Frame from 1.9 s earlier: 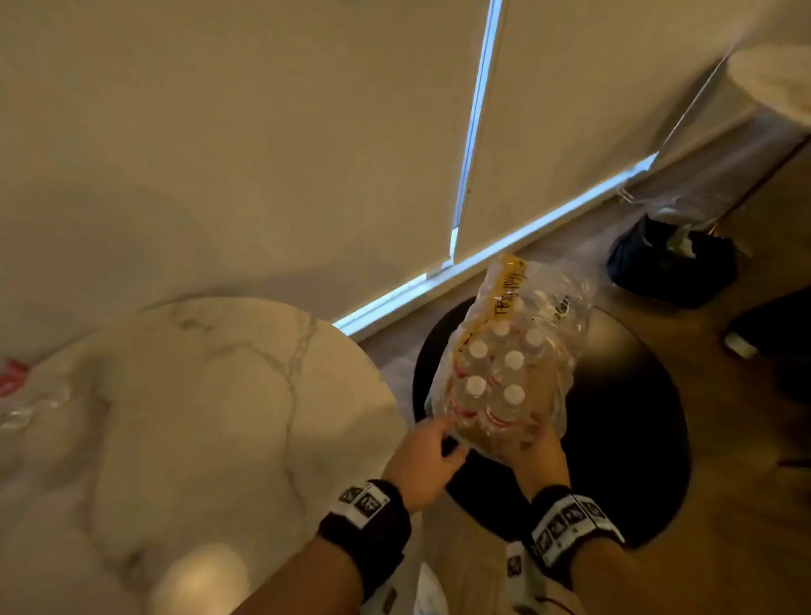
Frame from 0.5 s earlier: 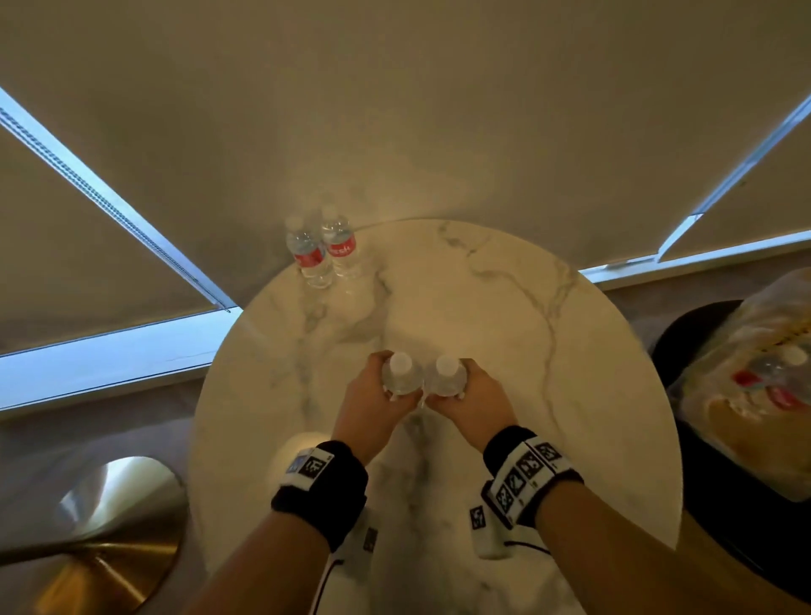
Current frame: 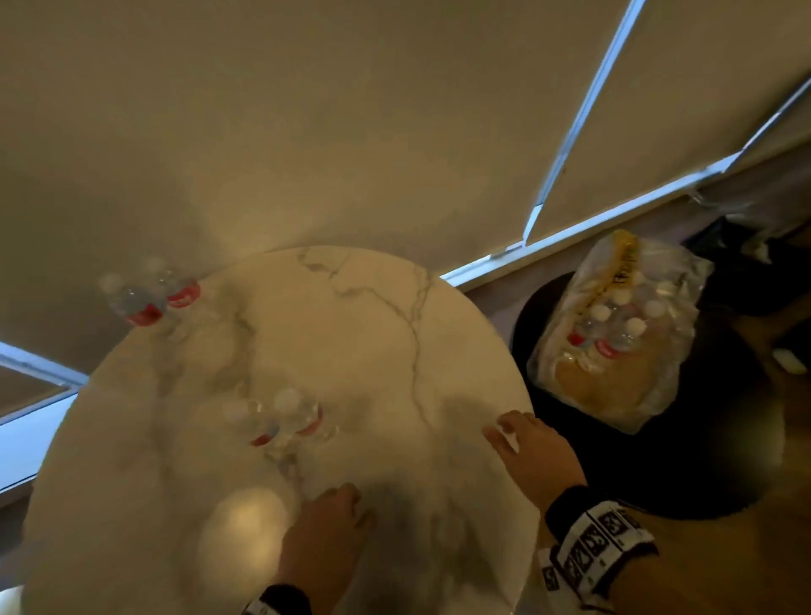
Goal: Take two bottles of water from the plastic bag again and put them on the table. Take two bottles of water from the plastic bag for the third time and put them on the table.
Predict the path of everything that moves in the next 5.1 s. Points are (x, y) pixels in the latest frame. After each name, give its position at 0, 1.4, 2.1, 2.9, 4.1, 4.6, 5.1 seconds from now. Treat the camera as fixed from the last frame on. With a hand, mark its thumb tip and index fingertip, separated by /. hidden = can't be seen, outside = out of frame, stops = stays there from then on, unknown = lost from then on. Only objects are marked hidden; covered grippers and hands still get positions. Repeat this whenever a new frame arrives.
small water bottle with red label: (588, 327) (468, 418) (271, 478) hidden (263, 474) stops
small water bottle with red label: (617, 340) (515, 409) (311, 458) stops
small water bottle with red label: hidden hidden hidden (611, 320) (300, 535) (279, 521) (279, 521)
small water bottle with red label: hidden hidden hidden (642, 319) (354, 512) (328, 504) (328, 504)
small water bottle with red label: hidden hidden hidden hidden (631, 351) (631, 351) (668, 304)
left hand: (377, 504)/(366, 506) (497, 431)/(464, 391) (303, 505)/(269, 484) (627, 335)/(610, 323) (332, 543)/(299, 511) (353, 570)/(335, 573) (626, 366)/(615, 369)
right hand: (485, 428)/(495, 428) (503, 437)/(509, 391) (323, 497)/(340, 429) (635, 321)/(643, 312) (332, 550)/(360, 512) (422, 496)/(432, 473) (636, 324)/(650, 322)

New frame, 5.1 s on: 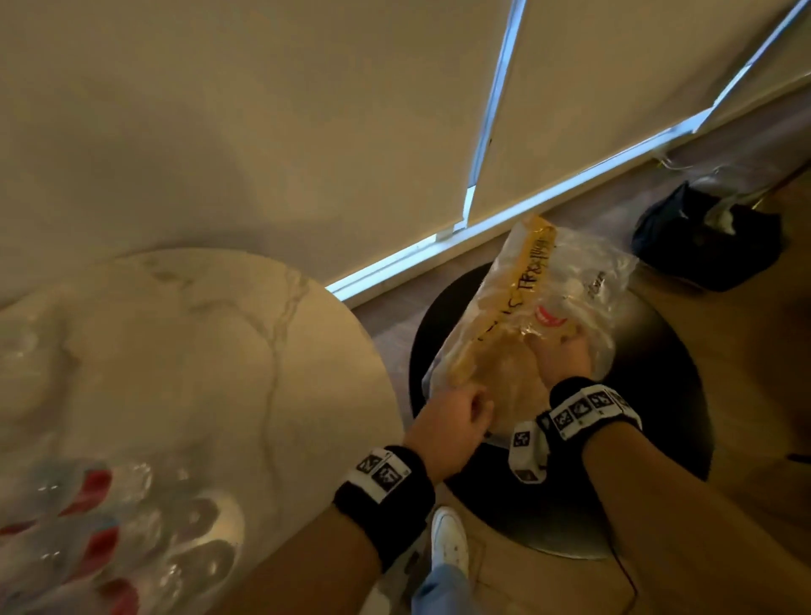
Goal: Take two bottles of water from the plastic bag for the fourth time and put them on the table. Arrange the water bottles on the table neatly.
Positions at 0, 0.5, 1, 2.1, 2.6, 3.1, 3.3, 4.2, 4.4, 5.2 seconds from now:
small water bottle with red label: (8, 503) (8, 503) (8, 503) hidden outside outside outside outside stops
small water bottle with red label: (79, 489) (79, 489) (79, 489) (79, 489) (52, 484) (67, 300) (40, 296) outside stops
small water bottle with red label: (1, 579) (1, 579) (1, 579) (1, 579) (1, 579) (1, 579) (1, 579) (1, 579) (5, 584) outside
small water bottle with red label: (86, 549) (86, 549) (86, 549) (86, 549) (86, 549) (86, 549) (86, 549) (86, 549) (82, 546) outside
small water bottle with red label: hidden hidden (449, 384) (141, 565) stops
small water bottle with red label: (553, 318) (554, 335) (516, 426) (178, 531) stops
left hand: (496, 401)/(491, 400) (546, 306)/(543, 305) (480, 403)/(455, 355) outside outside outside outside outside outside outside
right hand: (533, 335)/(554, 330) (529, 367)/(539, 330) (500, 472)/(497, 409) outside outside/(10, 480) (19, 288)/(35, 268) outside/(9, 263) outside outside outside

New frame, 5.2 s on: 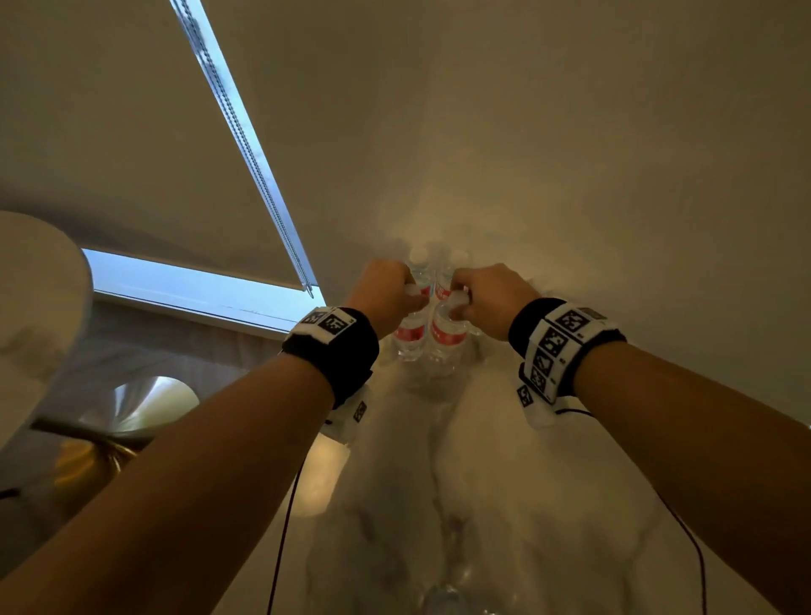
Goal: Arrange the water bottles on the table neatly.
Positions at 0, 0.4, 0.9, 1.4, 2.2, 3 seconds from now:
small water bottle with red label: (411, 326) (410, 318) (407, 309) stops
small water bottle with red label: outside outside outside (477, 512) (491, 335) (533, 367)
small water bottle with red label: outside outside outside (537, 544) (535, 339) (576, 375)
left hand: (423, 298)/(404, 305) (430, 296)/(405, 290) outside/(479, 585) (499, 498)/(501, 461) (503, 314)/(493, 297) outside/(664, 557)
right hand: (453, 312)/(457, 297) (451, 324)/(458, 279) outside (530, 519)/(523, 486) (525, 312)/(543, 304) outside/(754, 592)

